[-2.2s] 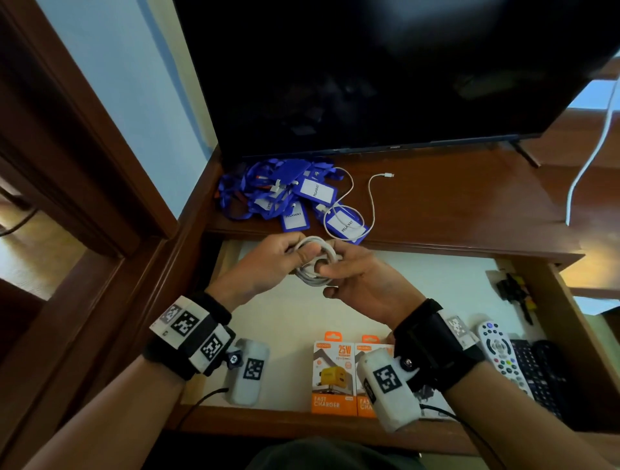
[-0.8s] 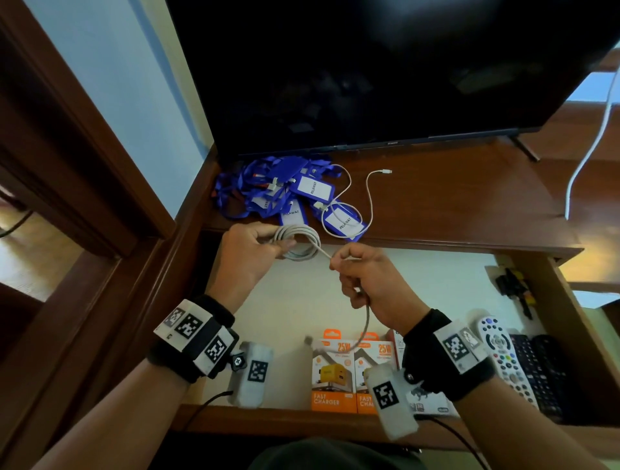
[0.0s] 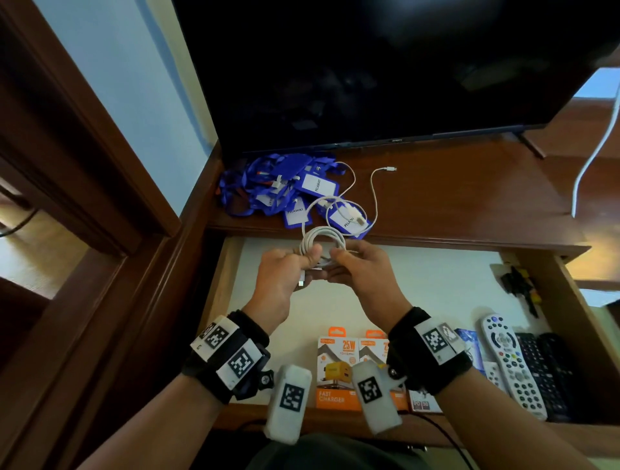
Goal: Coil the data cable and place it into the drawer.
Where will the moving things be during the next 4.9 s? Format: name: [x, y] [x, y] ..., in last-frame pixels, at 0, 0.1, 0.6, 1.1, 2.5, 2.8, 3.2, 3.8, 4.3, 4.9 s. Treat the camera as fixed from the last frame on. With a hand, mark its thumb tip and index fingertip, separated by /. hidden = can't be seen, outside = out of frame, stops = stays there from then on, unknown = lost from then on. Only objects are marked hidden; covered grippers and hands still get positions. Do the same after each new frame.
white data cable: [324, 242] [324, 242] [323, 245] [331, 248] [339, 262] [336, 270] [350, 253] [325, 274] stops
left hand: [322, 247]/[321, 255] [320, 246]/[320, 253] [317, 245]/[317, 241] [327, 249]/[337, 255] [328, 252]/[329, 266] [291, 239]/[295, 235] [310, 265]/[321, 262] [310, 248]/[321, 247] [320, 266]/[334, 248] [320, 260]/[329, 236]
right hand: [332, 249]/[330, 250] [332, 251]/[323, 253] [327, 254]/[318, 254] [341, 255]/[329, 258] [347, 268]/[342, 277] [349, 274]/[340, 281] [363, 256]/[351, 262] [338, 275]/[329, 285] [342, 283]/[325, 282] [343, 268]/[354, 282]

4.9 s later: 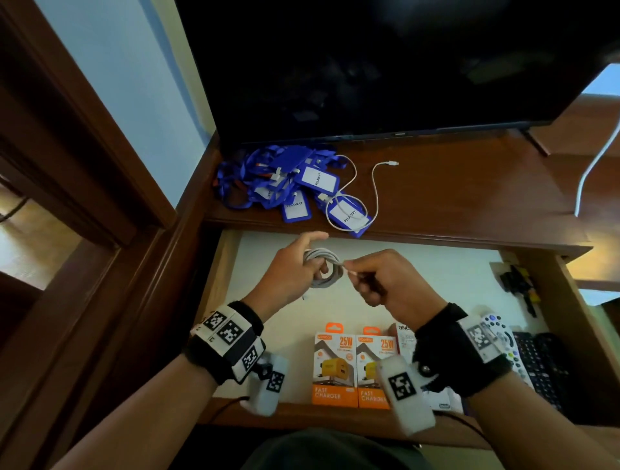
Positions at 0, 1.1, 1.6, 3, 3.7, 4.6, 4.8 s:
white data cable: [324, 267] [352, 265] [312, 287] [226, 376] hidden hidden hidden
white data cable: [354, 199] [354, 199] [354, 199] [358, 180] [377, 195] [465, 233] [474, 252]
left hand: [319, 256]/[329, 232] [345, 255]/[348, 247] [308, 280]/[309, 273] [228, 348]/[230, 353] [240, 375]/[241, 363] [432, 259]/[443, 237] [434, 246]/[443, 245]
right hand: [343, 265]/[354, 280] [355, 267]/[356, 273] [345, 254]/[345, 266] [358, 190]/[356, 199] [382, 199]/[382, 197] [519, 239]/[524, 245] [536, 242]/[548, 252]

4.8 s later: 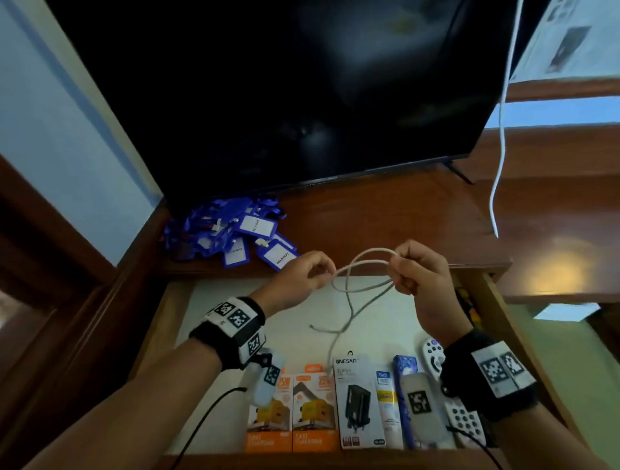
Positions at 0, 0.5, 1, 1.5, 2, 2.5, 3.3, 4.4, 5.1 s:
white data cable: [360, 278] [363, 284] [359, 264] [368, 243] [339, 271] [279, 261] [216, 270] [182, 283] [156, 268]
left hand: [330, 276]/[335, 275] [349, 263]/[352, 290] [289, 271]/[286, 281] [256, 230]/[259, 244] [293, 239]/[303, 258] [206, 244]/[211, 252] [232, 259]/[244, 271] [203, 259]/[188, 276] [158, 251]/[150, 263]
right hand: [391, 263]/[398, 272] [380, 250]/[383, 259] [434, 226]/[435, 239] [403, 256]/[403, 260] [319, 290]/[321, 289] [317, 292]/[328, 298] [244, 253]/[245, 263] [233, 262]/[225, 275] [229, 284]/[230, 291]

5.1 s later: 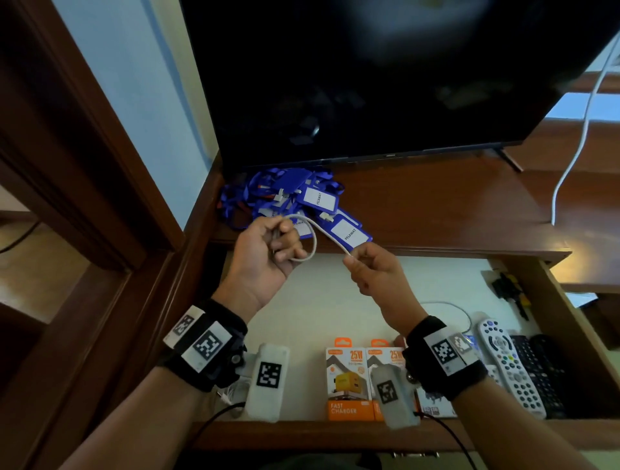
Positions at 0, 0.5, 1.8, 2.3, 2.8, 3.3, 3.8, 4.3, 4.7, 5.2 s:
white data cable: [306, 237] [287, 223] [328, 263] [267, 238] [254, 237] [286, 260] [289, 251] [263, 244] [269, 247] [299, 272]
left hand: [282, 219]/[284, 231] [258, 204]/[273, 206] [316, 235]/[319, 259] [239, 220]/[244, 237] [225, 217]/[249, 231] [280, 246]/[296, 261] [268, 230]/[276, 251] [242, 220]/[245, 240] [254, 223]/[261, 250] [295, 247]/[304, 273]
right hand: [346, 259]/[353, 266] [324, 275]/[332, 283] [333, 254]/[338, 263] [335, 258]/[343, 260] [296, 294]/[296, 299] [300, 252]/[302, 271] [324, 251]/[328, 261] [329, 265]/[335, 266] [292, 287]/[294, 295] [301, 265]/[311, 265]

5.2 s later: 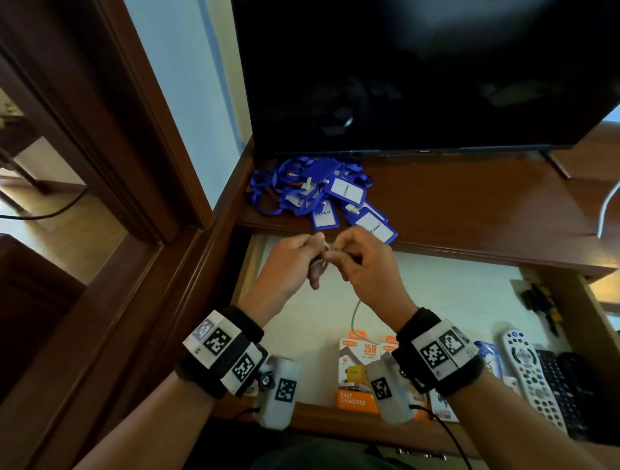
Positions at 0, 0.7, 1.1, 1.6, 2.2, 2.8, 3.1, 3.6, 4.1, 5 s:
white data cable: [323, 258] [317, 254] [320, 240] [333, 250] [329, 258] [339, 250] [339, 248] [344, 256] [343, 247] [341, 245]
left hand: [321, 233]/[328, 259] [310, 234]/[295, 249] [307, 219]/[297, 236] [321, 226]/[332, 245] [320, 250]/[327, 249] [329, 240]/[336, 238] [332, 241]/[338, 240] [336, 249]/[340, 241] [335, 243]/[333, 228] [324, 233]/[318, 219]
right hand: [325, 251]/[335, 252] [345, 262]/[343, 269] [344, 262]/[344, 267] [342, 244]/[339, 256] [347, 249]/[346, 258] [356, 247]/[343, 250] [349, 250]/[345, 254] [353, 262]/[350, 269] [353, 258]/[350, 253] [375, 239]/[371, 255]

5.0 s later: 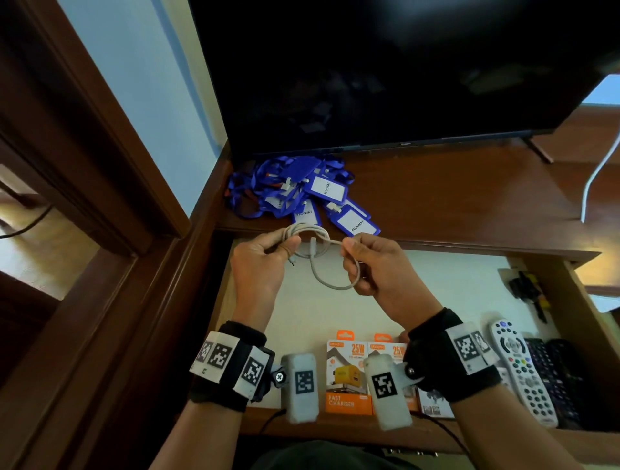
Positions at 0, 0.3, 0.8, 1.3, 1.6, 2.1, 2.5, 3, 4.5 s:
white data cable: [314, 247] [307, 239] [315, 241] [323, 248] [318, 253] [320, 263] [323, 277] [320, 283] [333, 298]
left hand: [297, 236]/[290, 222] [295, 235]/[288, 221] [309, 240]/[306, 227] [315, 247]/[318, 249] [307, 250]/[310, 249] [313, 253]/[327, 265] [317, 255]/[327, 269] [314, 260]/[326, 275] [327, 270]/[332, 295]
right hand: [348, 240]/[344, 256] [342, 243]/[339, 259] [340, 253]/[336, 263] [338, 248]/[339, 244] [332, 261]/[323, 257] [332, 275]/[324, 276] [323, 271]/[331, 254] [324, 276]/[324, 268] [347, 279]/[344, 283]

